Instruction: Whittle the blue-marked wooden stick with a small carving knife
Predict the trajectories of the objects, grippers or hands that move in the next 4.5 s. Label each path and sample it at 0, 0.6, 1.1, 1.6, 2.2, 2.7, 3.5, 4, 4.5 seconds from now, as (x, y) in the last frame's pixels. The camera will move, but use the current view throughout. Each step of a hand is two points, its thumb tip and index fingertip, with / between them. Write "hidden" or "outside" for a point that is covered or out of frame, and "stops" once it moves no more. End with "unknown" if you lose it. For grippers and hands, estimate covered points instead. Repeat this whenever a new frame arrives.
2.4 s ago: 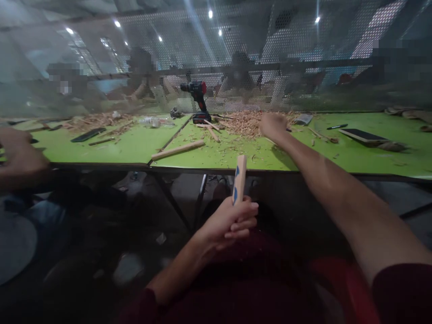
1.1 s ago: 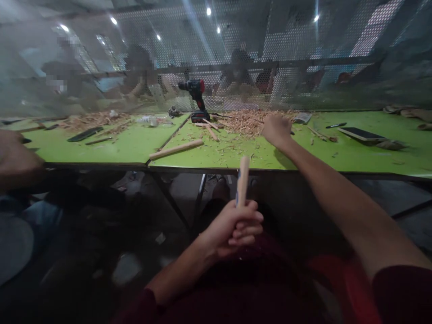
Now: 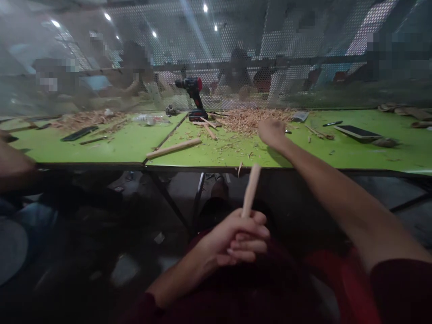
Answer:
blue-marked wooden stick: (250, 196) (232, 186) (229, 188) (231, 191) (229, 192) (236, 194) (224, 192) (229, 198) (232, 200)
small carving knife: (286, 131) (238, 195) (235, 171) (241, 171) (234, 175) (245, 172) (230, 176) (240, 173) (256, 167)
left hand: (259, 234)/(239, 225) (242, 216)/(229, 212) (242, 214)/(228, 210) (234, 220)/(226, 220) (238, 220)/(227, 218) (236, 227)/(229, 226) (230, 220)/(222, 218) (223, 239)/(224, 233) (229, 214)/(238, 223)
right hand: (262, 134)/(262, 136) (242, 189)/(242, 192) (241, 162)/(241, 166) (244, 169)/(246, 176) (241, 166)/(241, 171) (249, 169)/(250, 176) (231, 168)/(232, 173) unknown

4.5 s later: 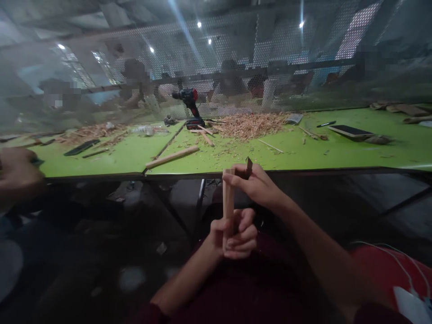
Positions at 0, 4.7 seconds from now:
left hand: (225, 216)/(237, 225) (255, 211)/(240, 214)

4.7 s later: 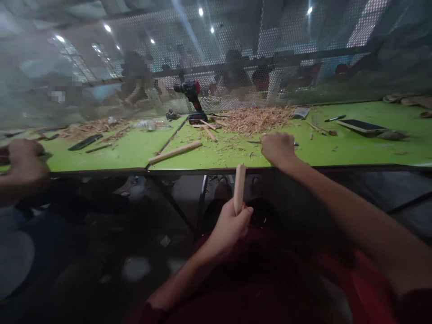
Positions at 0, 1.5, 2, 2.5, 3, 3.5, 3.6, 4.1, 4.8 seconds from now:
blue-marked wooden stick: (238, 193) (237, 193) (210, 197) (205, 201) (220, 208) (239, 201) (235, 200) (232, 195) (234, 196)
small carving knife: hidden hidden hidden hidden (281, 206) (272, 212) (272, 209) (274, 208) (270, 220)
left hand: (260, 208)/(244, 210) (257, 205)/(247, 203) (222, 212)/(215, 210) (216, 215)/(209, 215) (230, 220)/(221, 224) (242, 214)/(244, 216) (240, 212)/(242, 214) (239, 208)/(239, 211) (235, 209)/(237, 209)

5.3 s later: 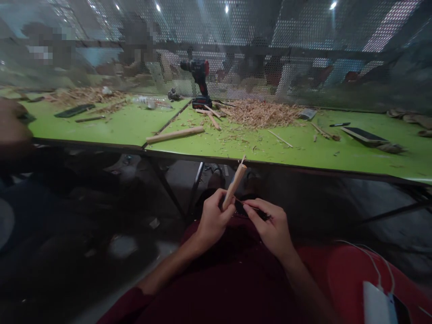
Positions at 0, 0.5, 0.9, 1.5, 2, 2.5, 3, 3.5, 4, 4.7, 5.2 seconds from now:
small carving knife: (261, 214) (252, 214) stops

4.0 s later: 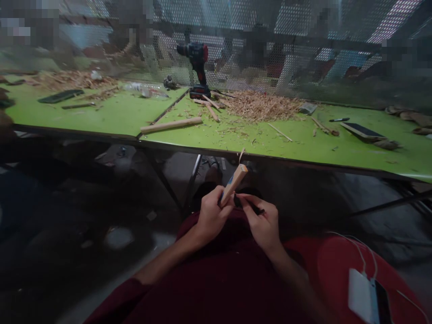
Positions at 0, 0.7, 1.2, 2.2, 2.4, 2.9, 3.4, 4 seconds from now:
blue-marked wooden stick: (233, 185) (231, 186) (233, 188) (230, 185) (231, 185) (232, 186) (225, 182) (199, 170)
small carving knife: (252, 206) (252, 208) (252, 207) (251, 207) (249, 208) (250, 212) (297, 193) hidden
left hand: (230, 197)/(232, 199) (234, 198)/(231, 200) (235, 199)/(235, 200) (236, 200)/(232, 200) (234, 198)/(232, 200) (234, 199)/(231, 202) (242, 201)/(233, 195) (210, 176)/(209, 182)
right hand: (242, 199)/(235, 196) (240, 200)/(234, 200) (241, 199)/(235, 197) (240, 200)/(233, 197) (239, 201)/(231, 197) (242, 205)/(232, 200) (285, 177)/(279, 172) (239, 182)/(237, 184)

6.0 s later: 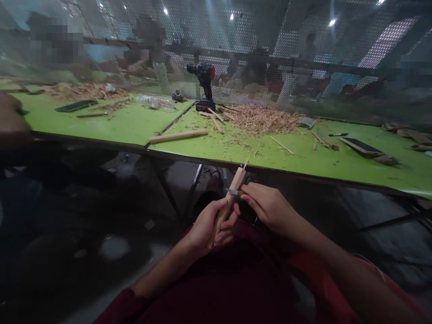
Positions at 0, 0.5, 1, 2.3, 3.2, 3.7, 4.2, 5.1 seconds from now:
blue-marked wooden stick: (230, 198) (219, 192) (215, 186) (230, 193) (234, 184) (233, 183) (231, 183) (235, 179)
small carving knife: (240, 193) (243, 196) (238, 204) (234, 202) (275, 129) (259, 157) (273, 133) (242, 184)
left hand: (227, 198)/(238, 212) (226, 195)/(226, 202) (234, 201)/(226, 192) (238, 212)/(239, 211) (245, 202)/(229, 204) (245, 195)/(233, 196) (244, 194)/(232, 196) (244, 197)/(242, 196)
right hand: (243, 196)/(238, 195) (246, 198)/(243, 196) (240, 207)/(241, 206) (237, 206)/(233, 199) (271, 126)/(273, 134) (261, 159)/(257, 159) (273, 119)/(280, 132) (244, 185)/(242, 179)

